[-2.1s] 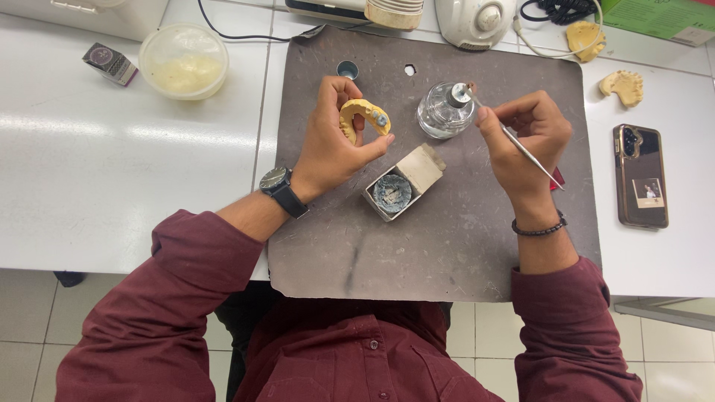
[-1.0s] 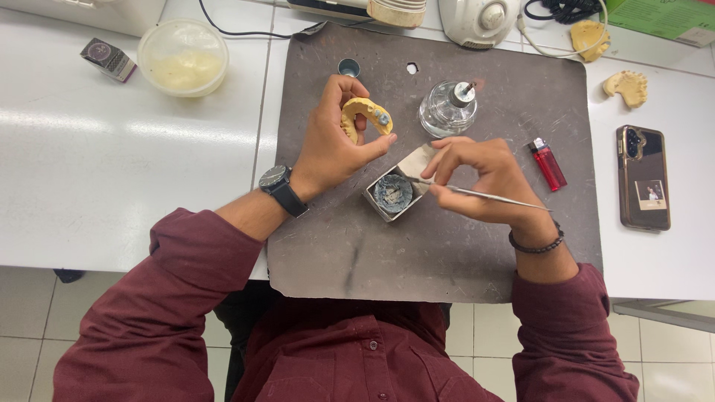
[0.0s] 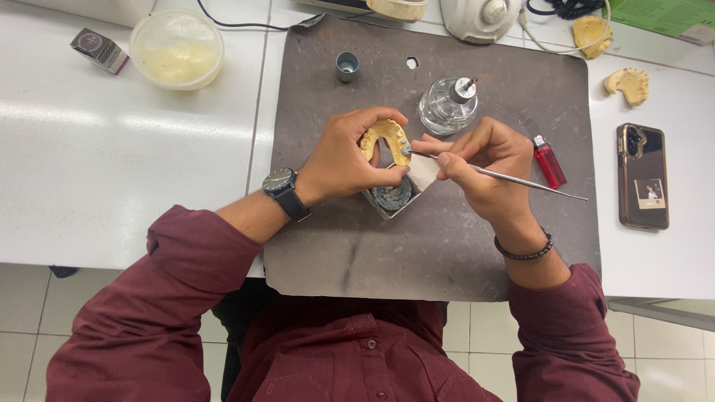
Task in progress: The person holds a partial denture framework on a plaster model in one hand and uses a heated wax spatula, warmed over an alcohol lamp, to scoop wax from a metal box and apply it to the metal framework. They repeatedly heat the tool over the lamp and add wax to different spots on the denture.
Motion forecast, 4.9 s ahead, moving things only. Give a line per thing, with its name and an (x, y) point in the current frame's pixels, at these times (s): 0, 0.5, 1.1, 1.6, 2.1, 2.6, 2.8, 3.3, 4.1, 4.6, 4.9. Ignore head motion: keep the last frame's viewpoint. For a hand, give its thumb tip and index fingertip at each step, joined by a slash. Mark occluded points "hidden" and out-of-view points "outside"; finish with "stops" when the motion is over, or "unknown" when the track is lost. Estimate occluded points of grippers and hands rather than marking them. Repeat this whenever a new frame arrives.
yellow plaster dental model with blue wax tooth: (385, 141) (386, 142) (385, 141) (384, 136) (378, 125) (373, 120) (369, 110) (382, 98) (388, 110) (378, 110) (378, 106)
metal wax spatula: (498, 175) (498, 175) (496, 175) (539, 154) (525, 130) (524, 132) (525, 132) (525, 132) (525, 129) (532, 131) (514, 151)
left hand: (401, 171)/(402, 128) (401, 173)/(403, 126) (401, 173)/(402, 126) (403, 167)/(404, 124) (400, 156)/(387, 110) (402, 141)/(384, 104) (396, 133)/(382, 99) (360, 89)/(380, 77) (376, 109)/(388, 80) (368, 105)/(379, 84) (360, 92)/(378, 80)
right hand: (442, 151)/(463, 159) (442, 152)/(460, 159) (441, 152)/(457, 159) (498, 118)/(512, 124) (497, 103)/(508, 106) (497, 99)/(512, 99) (497, 98)/(512, 100) (499, 97)/(513, 100) (494, 98)/(506, 101) (501, 95)/(514, 102) (461, 135)/(477, 133)

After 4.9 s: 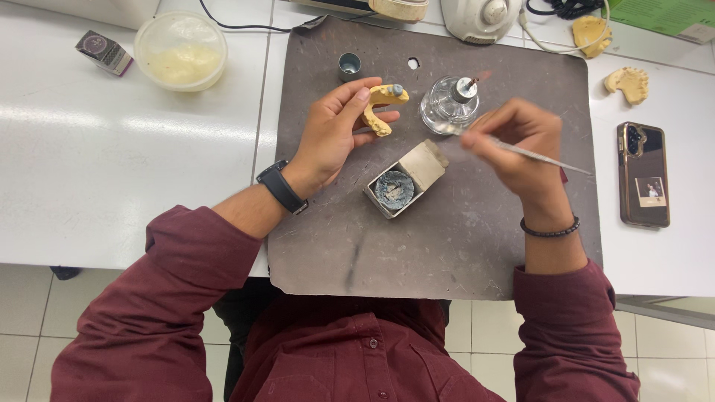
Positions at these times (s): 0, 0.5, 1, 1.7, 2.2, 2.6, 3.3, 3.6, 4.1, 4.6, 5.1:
yellow plaster dental model with blue wax tooth: (382, 106) (381, 105) (394, 110) (413, 136) (413, 137) (412, 137) (403, 126) (402, 122) (395, 118) (404, 130) (406, 134)
metal wax spatula: (517, 150) (457, 196) (510, 154) (511, 156) (508, 156) (516, 150) (534, 134) (527, 129) (524, 140) (508, 152) (503, 157)
left hand: (364, 91)/(381, 80) (363, 91)/(378, 79) (380, 104)/(396, 86) (399, 127)/(415, 113) (400, 128)/(416, 114) (399, 125)/(416, 112) (387, 114)/(406, 100) (384, 109)/(403, 97) (375, 105)/(395, 91) (387, 116)/(408, 106) (391, 122)/(410, 110)
right hand: (464, 134)/(480, 132) (416, 189)/(429, 189) (463, 137)/(476, 134) (469, 123)/(485, 136) (466, 125)/(482, 137) (481, 119)/(496, 128) (500, 100)/(516, 105) (500, 99)/(512, 102) (480, 112)/(500, 115) (471, 125)/(482, 129) (460, 133)/(477, 138)

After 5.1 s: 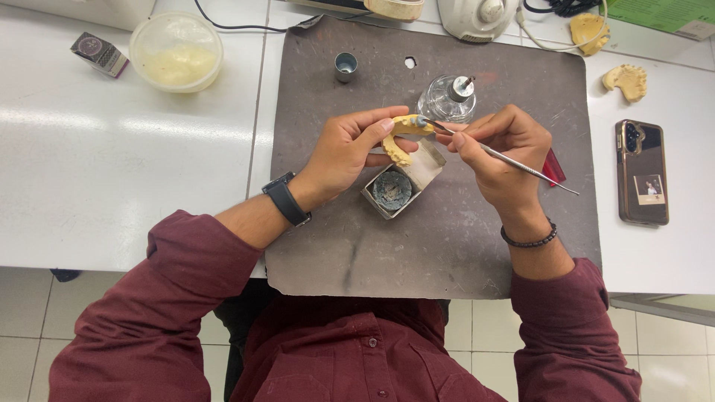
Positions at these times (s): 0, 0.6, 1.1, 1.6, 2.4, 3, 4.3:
right hand: (457, 132)/(474, 138) (455, 134)/(473, 140) (458, 131)/(474, 137) (452, 134)/(471, 141) (458, 132)/(473, 138) (458, 132)/(474, 137) (473, 127)/(489, 133)

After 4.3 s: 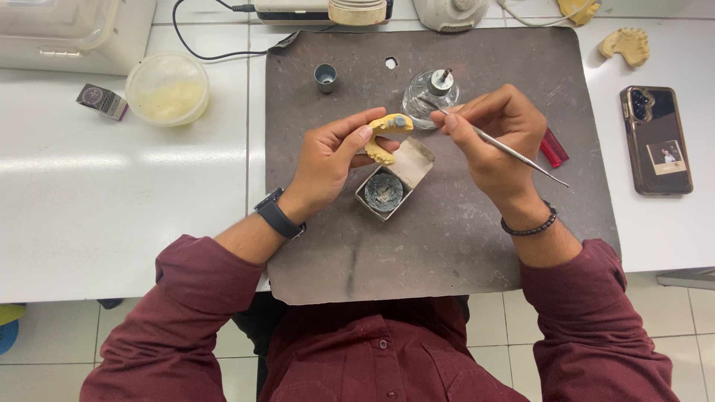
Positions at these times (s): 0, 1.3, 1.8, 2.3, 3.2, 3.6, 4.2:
yellow plaster dental model with blue wax tooth: (384, 134) (377, 127) (377, 126) (376, 125) (373, 123) stops
metal wax spatula: (494, 142) hidden hidden hidden (504, 115) (493, 122) (488, 121)
left hand: (365, 128)/(384, 110) (359, 120)/(375, 101) (360, 120)/(377, 102) (359, 119)/(375, 100) (354, 116)/(371, 98) stops

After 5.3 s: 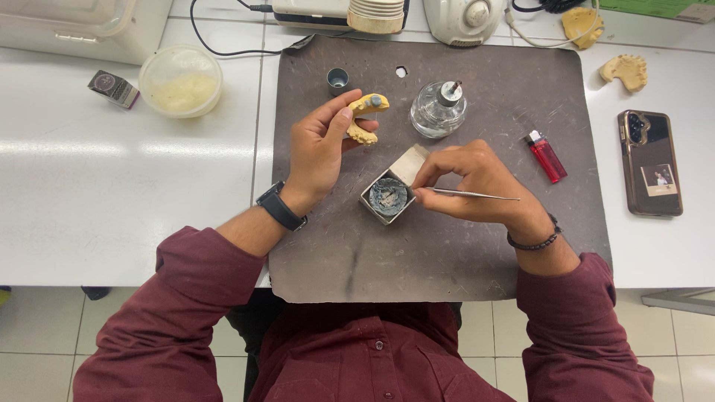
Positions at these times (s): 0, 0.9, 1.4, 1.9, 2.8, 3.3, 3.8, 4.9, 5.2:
yellow plaster dental model with blue wax tooth: (363, 114) (365, 115) (367, 116) (394, 134) (401, 159) stops
metal wax spatula: (458, 193) (445, 204) (478, 191) (492, 166) (499, 168) stops
left hand: (347, 110)/(360, 93) (347, 110)/(361, 91) (352, 112)/(364, 93) (378, 136)/(392, 115) (387, 149)/(403, 137) stops
right hand: (416, 196)/(422, 189) (410, 197)/(428, 195) (427, 183)/(443, 183) (452, 137)/(467, 144) (448, 141)/(465, 149) stops

